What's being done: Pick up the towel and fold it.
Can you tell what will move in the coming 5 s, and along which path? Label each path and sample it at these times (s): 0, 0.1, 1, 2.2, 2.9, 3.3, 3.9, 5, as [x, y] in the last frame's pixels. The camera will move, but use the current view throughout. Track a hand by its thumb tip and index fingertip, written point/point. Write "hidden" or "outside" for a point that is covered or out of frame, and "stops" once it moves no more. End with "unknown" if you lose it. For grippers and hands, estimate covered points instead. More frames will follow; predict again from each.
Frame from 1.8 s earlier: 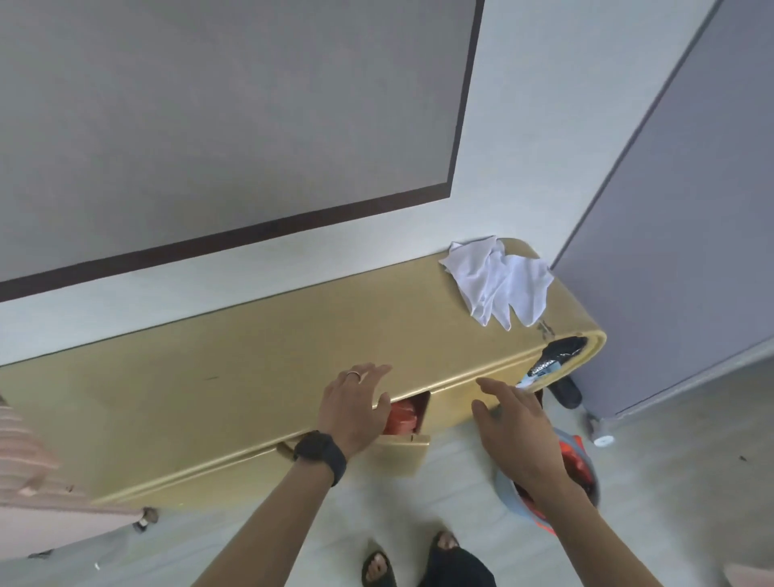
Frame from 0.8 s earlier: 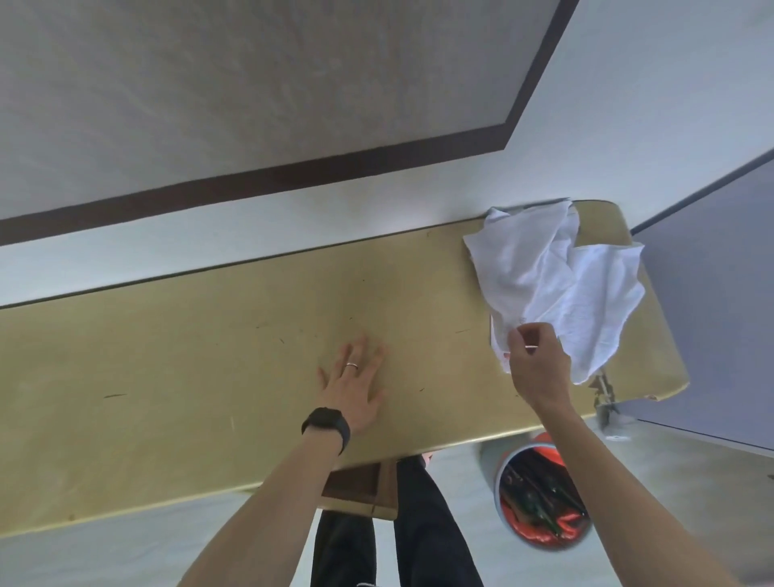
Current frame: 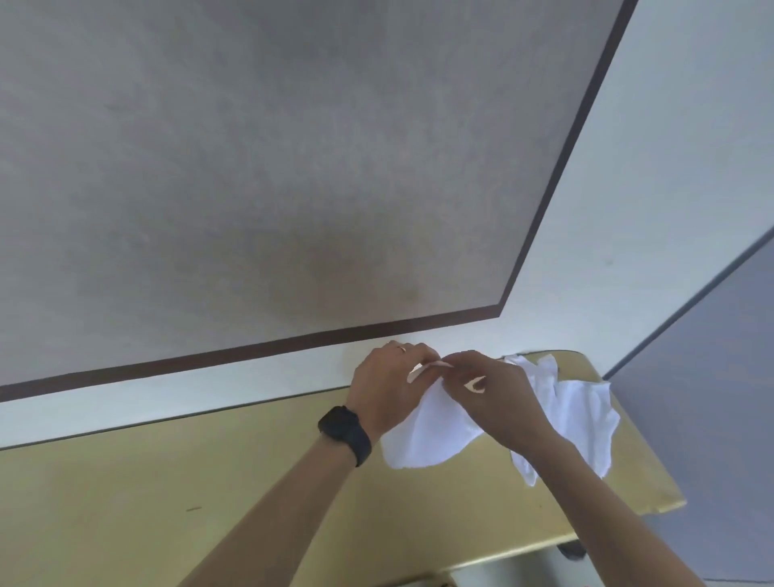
small white towel: [431, 426] [413, 422] [294, 426] [330, 513] [332, 510] [332, 507] [339, 498] [337, 518]
left hand: [439, 361]/[436, 363] [412, 363]/[413, 365] [221, 403]/[229, 400] [270, 502]/[275, 499] [276, 490]/[279, 489] [291, 501]/[288, 486] [310, 529]/[311, 502] [311, 578]/[316, 572]
right hand: [450, 382]/[438, 369] [421, 385]/[425, 389] [373, 387]/[371, 386] [385, 482]/[386, 482] [382, 467]/[380, 468] [371, 483]/[379, 471] [367, 484]/[356, 460] [370, 573]/[365, 565]

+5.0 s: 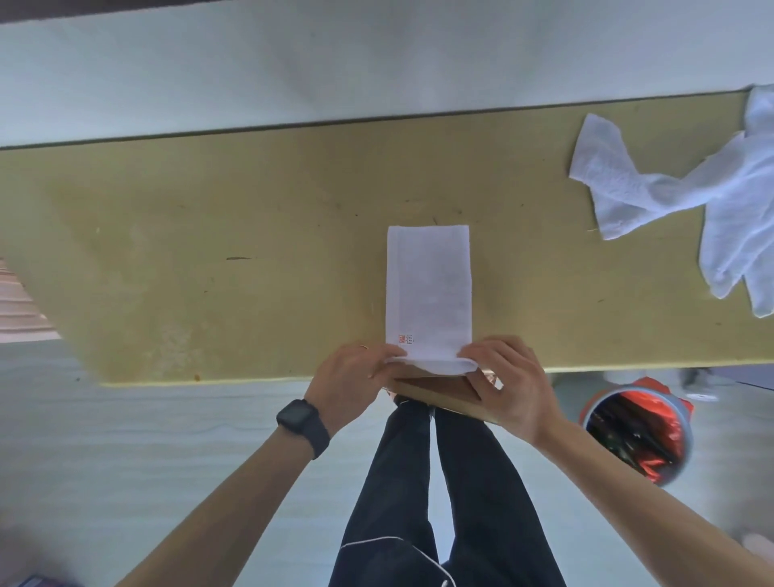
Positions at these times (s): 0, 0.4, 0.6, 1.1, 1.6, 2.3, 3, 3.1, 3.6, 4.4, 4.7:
small white towel: [429, 298] [432, 272] [431, 266] [430, 262] [428, 259] [429, 257] [423, 315] [423, 316] [421, 316] hidden hidden
left hand: [397, 357]/[402, 351] [400, 249]/[396, 249] [397, 229]/[393, 226] [392, 221]/[394, 227] [390, 227]/[392, 228] [423, 266]/[413, 225] [393, 312]/[360, 300] [397, 305]/[371, 302] [394, 303]/[375, 297] unknown
right hand: [470, 364]/[464, 354] [479, 250]/[469, 254] [477, 232]/[469, 237] [473, 221]/[471, 239] [472, 216]/[473, 231] [451, 248]/[456, 215] [448, 314]/[481, 289] [445, 303]/[478, 289] [447, 296]/[450, 294] unknown

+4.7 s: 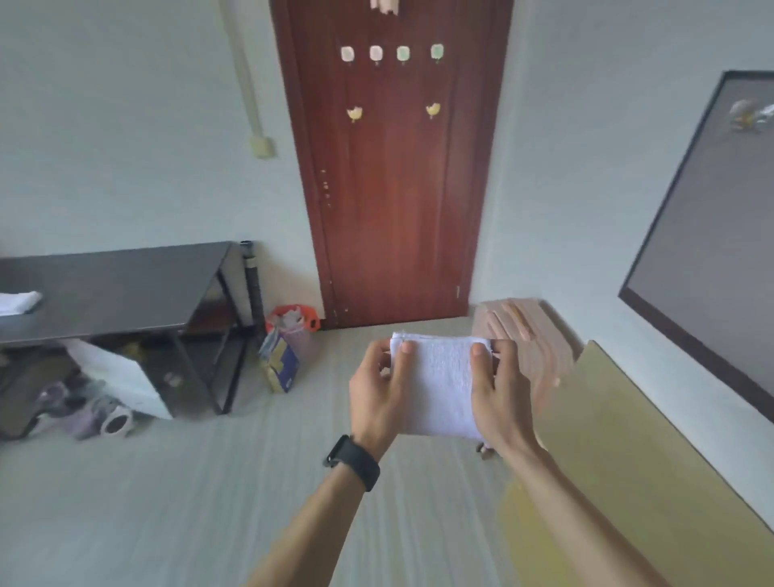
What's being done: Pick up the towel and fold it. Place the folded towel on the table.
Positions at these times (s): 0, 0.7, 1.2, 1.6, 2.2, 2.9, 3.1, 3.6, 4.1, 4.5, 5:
small white towel: [439, 385] outside outside outside outside outside outside outside outside outside outside
left hand: [406, 343]/[408, 360] outside outside outside outside outside outside outside outside outside outside
right hand: [478, 347]/[478, 357] outside outside outside outside outside outside outside outside outside outside

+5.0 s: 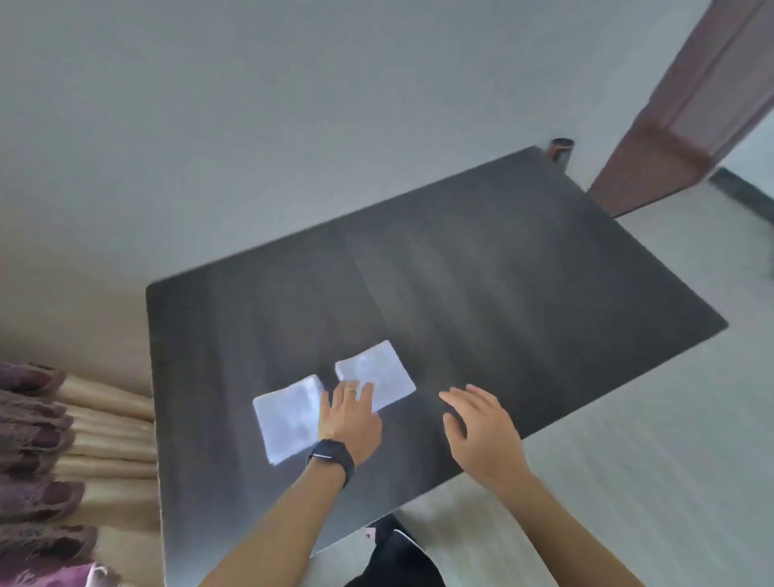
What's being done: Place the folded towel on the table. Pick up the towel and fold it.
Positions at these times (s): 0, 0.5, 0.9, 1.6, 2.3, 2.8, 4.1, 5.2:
left hand: [372, 412]/[369, 381] outside unknown
right hand: [450, 414]/[443, 399] outside unknown

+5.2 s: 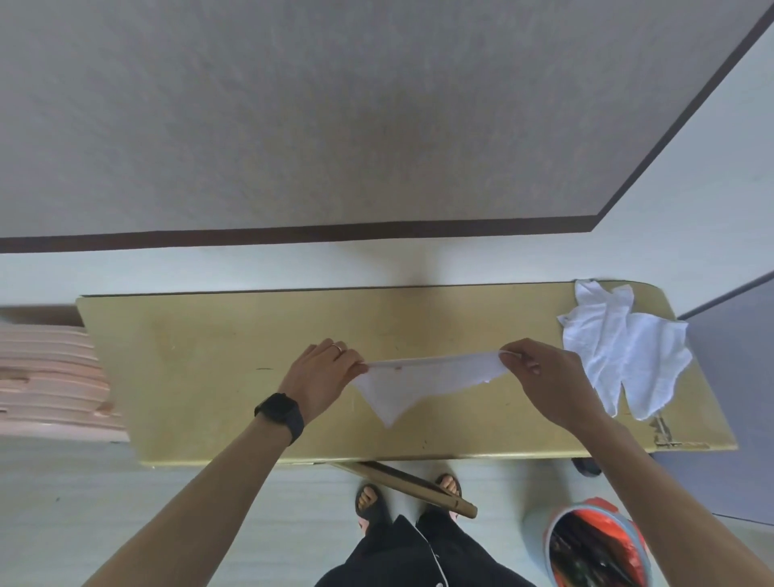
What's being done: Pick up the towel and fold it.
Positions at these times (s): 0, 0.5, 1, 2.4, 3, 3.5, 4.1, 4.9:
small white towel: [421, 380] [411, 305] [398, 369] [402, 413] [399, 409] [402, 411] [403, 371] [404, 402]
left hand: [357, 368]/[352, 368] [338, 286]/[338, 292] [339, 410]/[341, 415] [347, 381]/[350, 382] [356, 388]/[344, 369] [383, 412]/[373, 381] [379, 418]/[383, 405] [382, 453]/[389, 446]
right hand: [507, 358]/[500, 357] [484, 288]/[478, 284] [470, 410]/[464, 406] [451, 377]/[445, 373] [448, 384]/[449, 369] [420, 413]/[439, 386] [402, 356]/[391, 337] [438, 452]/[431, 441]

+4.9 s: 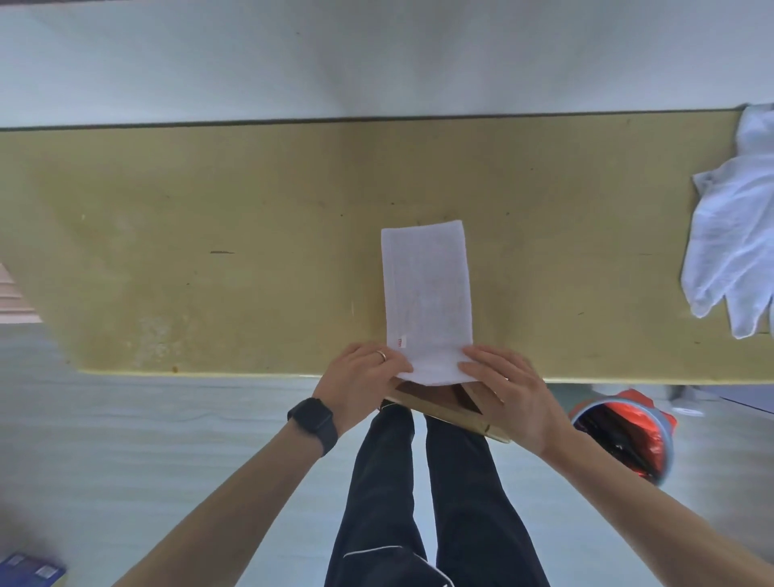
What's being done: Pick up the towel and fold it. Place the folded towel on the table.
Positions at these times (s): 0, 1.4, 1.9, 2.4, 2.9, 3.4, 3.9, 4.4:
small white towel: [427, 303] [431, 263] [423, 329] [421, 333] [380, 330] hidden hidden outside
left hand: [395, 374]/[405, 366] [420, 275]/[409, 234] [415, 343]/[402, 300] [395, 317]/[379, 320] [345, 337]/[338, 326] unknown
right hand: [473, 375]/[465, 362] [443, 270]/[454, 234] [431, 345]/[445, 307] [440, 315]/[452, 313] [410, 318]/[407, 310] unknown

